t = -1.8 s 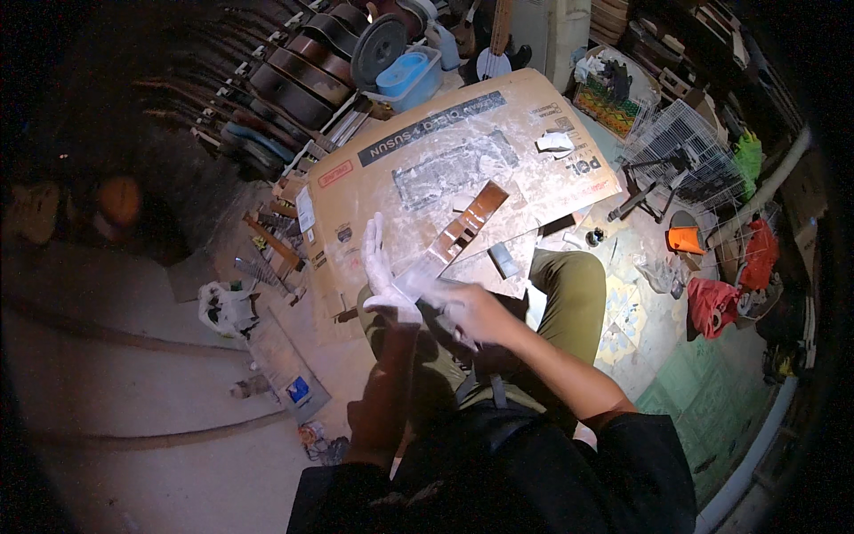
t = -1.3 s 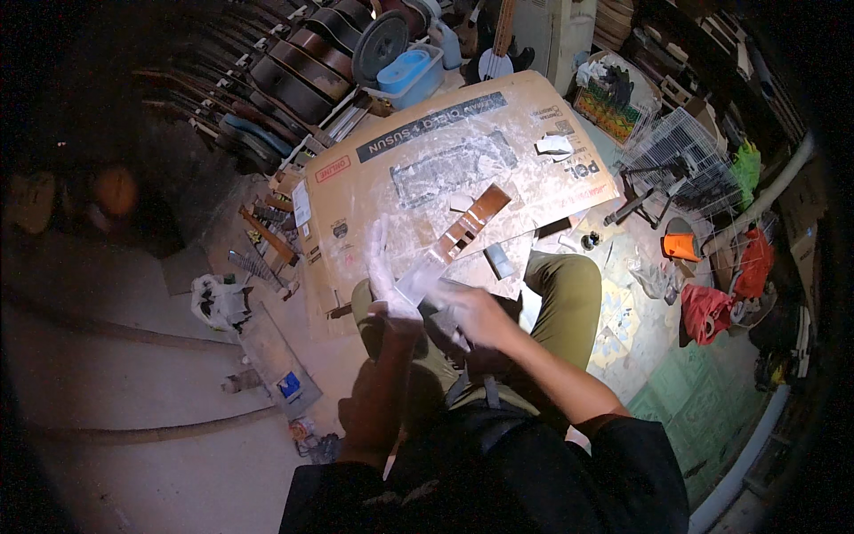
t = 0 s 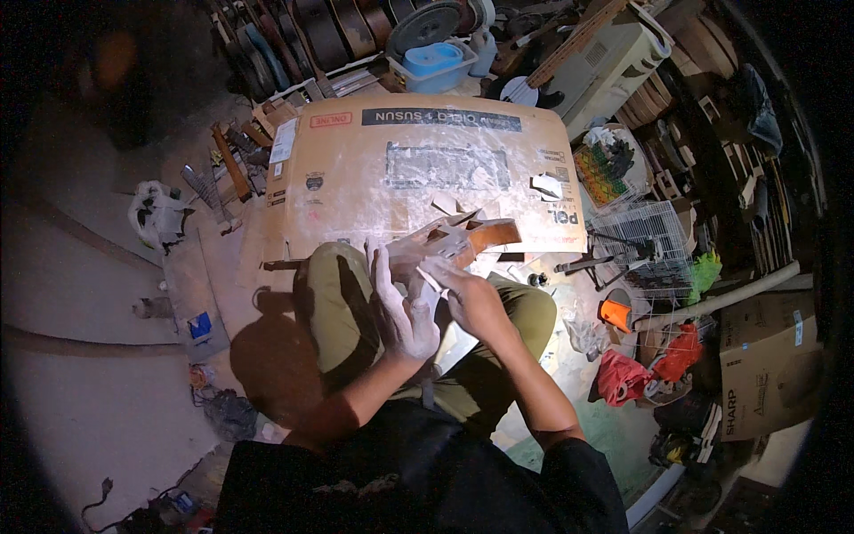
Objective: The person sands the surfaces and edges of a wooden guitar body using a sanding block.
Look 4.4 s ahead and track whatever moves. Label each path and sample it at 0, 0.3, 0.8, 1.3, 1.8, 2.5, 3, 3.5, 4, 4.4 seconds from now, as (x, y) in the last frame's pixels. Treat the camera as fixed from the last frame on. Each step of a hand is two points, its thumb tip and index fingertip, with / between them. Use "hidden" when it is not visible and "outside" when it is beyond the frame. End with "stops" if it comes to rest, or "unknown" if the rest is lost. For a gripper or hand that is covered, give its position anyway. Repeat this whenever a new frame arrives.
wooden guitar body: (443, 250) (437, 252) (440, 247) (446, 236) (429, 212) (430, 208) (404, 200) (412, 207) (414, 204) (410, 221)
sanding block wrapped in sandpaper: (430, 278) (427, 279) (430, 278) (429, 263) (479, 252) (452, 305) (446, 305) (445, 313) (445, 313) (419, 286)
left hand: (418, 299)/(375, 250) (411, 305)/(375, 258) (405, 305)/(384, 242) (397, 268)/(394, 221) (377, 201)/(362, 191) (389, 167)/(370, 151) (377, 178)/(351, 174) (372, 176)/(335, 160) (331, 153)/(339, 146) (332, 185)/(347, 189)
right hand: (446, 299)/(420, 274) (450, 303)/(420, 281) (444, 315)/(424, 285) (437, 305)/(417, 269) (475, 277)/(474, 250) (446, 322)/(447, 298) (447, 319)/(446, 301) (444, 328)/(439, 308) (448, 330)/(441, 306) (428, 311)/(418, 279)

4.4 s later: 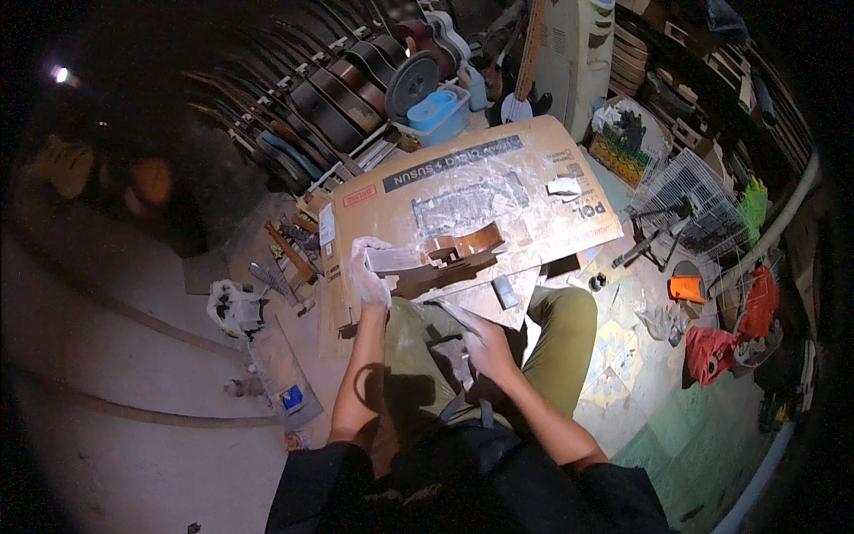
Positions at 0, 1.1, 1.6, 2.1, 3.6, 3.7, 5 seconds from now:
wooden guitar body: (434, 259) (441, 270) stops
sanding block wrapped in sandpaper: (456, 312) (406, 292) (404, 293) (393, 303) (410, 293) (410, 295) (404, 299)
left hand: (360, 247)/(374, 247) (348, 261)/(376, 254) stops
right hand: (470, 332)/(453, 306) (410, 336)/(393, 301) (415, 330)/(394, 292) (403, 339)/(391, 302) (418, 333)/(394, 300) (416, 335)/(393, 303) (421, 318)/(405, 289)

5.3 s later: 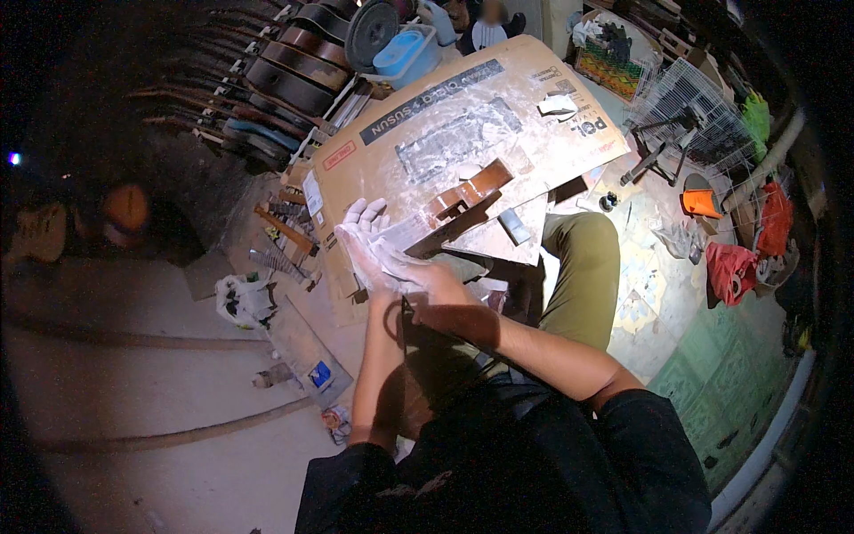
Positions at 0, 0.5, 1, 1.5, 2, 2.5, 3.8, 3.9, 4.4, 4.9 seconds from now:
wooden guitar body: (440, 215) (430, 205) (432, 192) (426, 196) (422, 192) (420, 192) (425, 182) (425, 182) (426, 198) (438, 205)
sanding block wrapped in sandpaper: (387, 256) (412, 214) (507, 250) (499, 274) (499, 280) (510, 278) (518, 282) (517, 282) (505, 267) (436, 220)
left hand: (332, 228)/(360, 202) (338, 219)/(328, 215) (374, 181)/(329, 192) (342, 182)/(319, 187) (332, 185)/(326, 183) (373, 166)/(333, 173) (376, 164)/(336, 159) (365, 161)/(337, 157) (358, 164)/(366, 174) (383, 202)/(391, 216)
right hand: (418, 280)/(394, 248) (437, 239)/(414, 208) (509, 268)/(504, 254) (498, 287)/(491, 272) (499, 291)/(492, 279) (512, 285)/(500, 280) (522, 296)/(513, 278) (522, 296)/(514, 279) (507, 281)/(496, 259) (456, 252)/(426, 214)

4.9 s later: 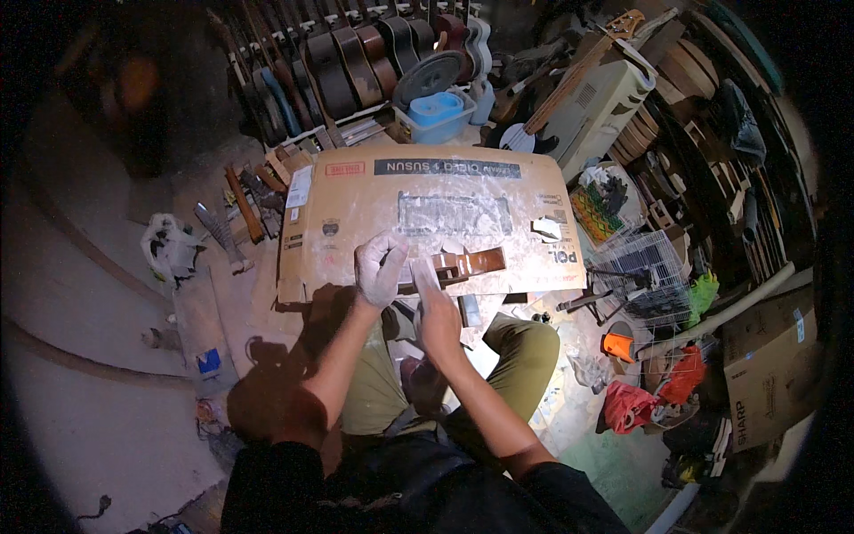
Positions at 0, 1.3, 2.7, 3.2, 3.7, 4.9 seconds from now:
wooden guitar body: (446, 268) (425, 240) (437, 245) (437, 246) (438, 249) (432, 259)
sanding block wrapped in sandpaper: (424, 278) (423, 273) (420, 249) (416, 249) (412, 253) (435, 302)
left hand: (401, 242)/(398, 257) (400, 205)/(396, 221) (392, 220)/(392, 235) (384, 222)/(385, 238) (377, 224)/(381, 237) (376, 235)/(373, 241)
right hand: (428, 312)/(420, 269) (437, 298)/(432, 259) (427, 286)/(425, 242) (423, 286)/(422, 240) (418, 290)/(411, 250) (440, 326)/(429, 291)

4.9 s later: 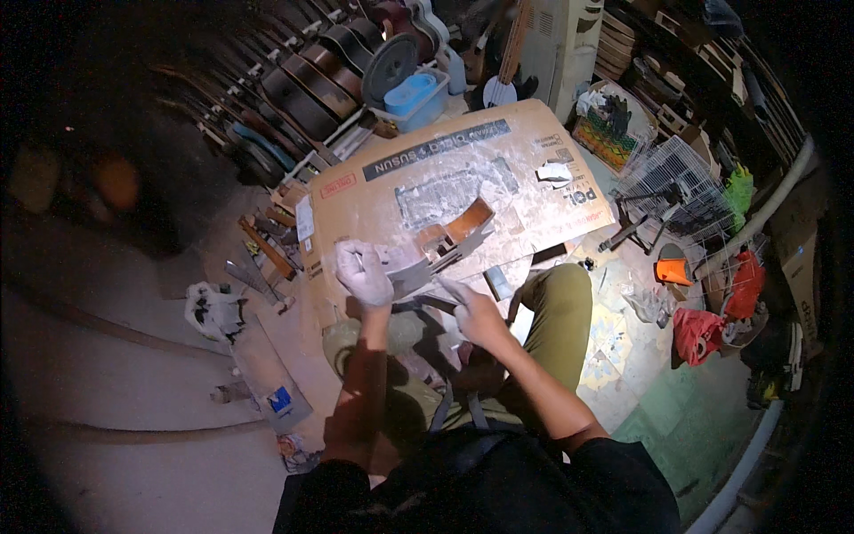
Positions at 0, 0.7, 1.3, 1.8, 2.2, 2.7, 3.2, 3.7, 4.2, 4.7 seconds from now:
wooden guitar body: (428, 251) (413, 252) (417, 247) (431, 249) (426, 266) (435, 276) (448, 280) (447, 280) (447, 287) (447, 293)
sanding block wrapped in sandpaper: (451, 290) (451, 312) hidden hidden hidden hidden hidden hidden hidden hidden
folded piece of sandpaper: hidden hidden hidden (475, 315) (486, 293) (469, 298) (463, 308) (460, 323) (460, 321) (465, 312)
left hand: (365, 247)/(366, 253) (351, 244)/(331, 254) (383, 240)/(362, 251) (336, 237)/(342, 246) (377, 275)/(384, 286) (429, 330)/(432, 330) (440, 349)/(442, 347) (450, 360)/(446, 354) (463, 378)/(460, 371) (472, 384)/(469, 373)
right hand: (462, 312)/(442, 281) (463, 317)/(460, 314) (470, 322)/(471, 320) (482, 314)/(480, 304) (490, 295)/(492, 292) (464, 295)/(471, 295) (451, 309)/(463, 308) (453, 322)/(465, 323) (457, 318)/(468, 317) (460, 319)/(471, 319)

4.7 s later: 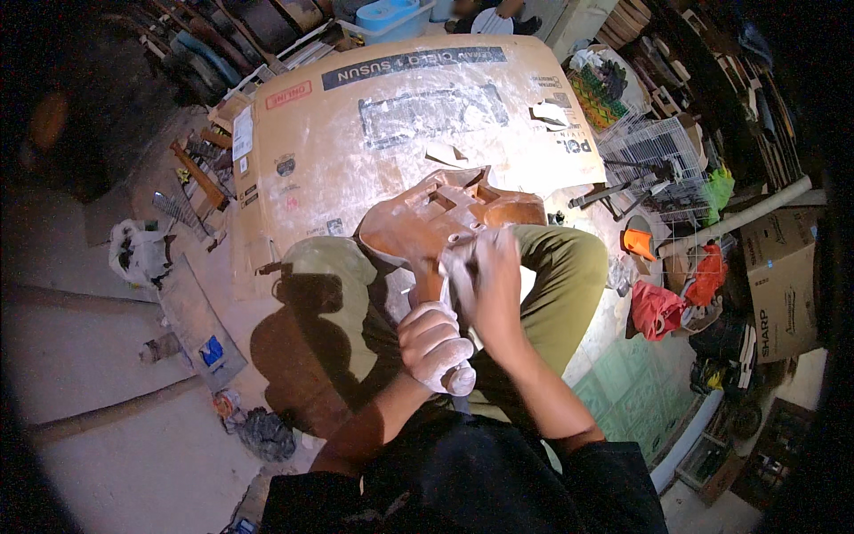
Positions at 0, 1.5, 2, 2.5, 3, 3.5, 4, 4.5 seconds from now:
wooden guitar body: (440, 230) (443, 218) (452, 212) (453, 214) (453, 205) (450, 207) (443, 212) (440, 216)
folded piece of sandpaper: (456, 256) (455, 248) (440, 236) (437, 233) (469, 271) (429, 287) (429, 277) (430, 288)
left hand: (478, 362)/(463, 342) (386, 313)/(387, 306) (404, 307)/(415, 307) (396, 292)/(395, 282) (376, 274)/(368, 276) (393, 291)/(397, 293) (383, 295)/(398, 299) (376, 295)/(399, 290)
right hand: (449, 266)/(464, 268) (440, 255)/(456, 256) (433, 244)/(445, 238) (428, 244)/(441, 234) (463, 263)/(481, 266) (441, 291)/(442, 263) (431, 296)/(427, 271) (435, 306)/(430, 280)

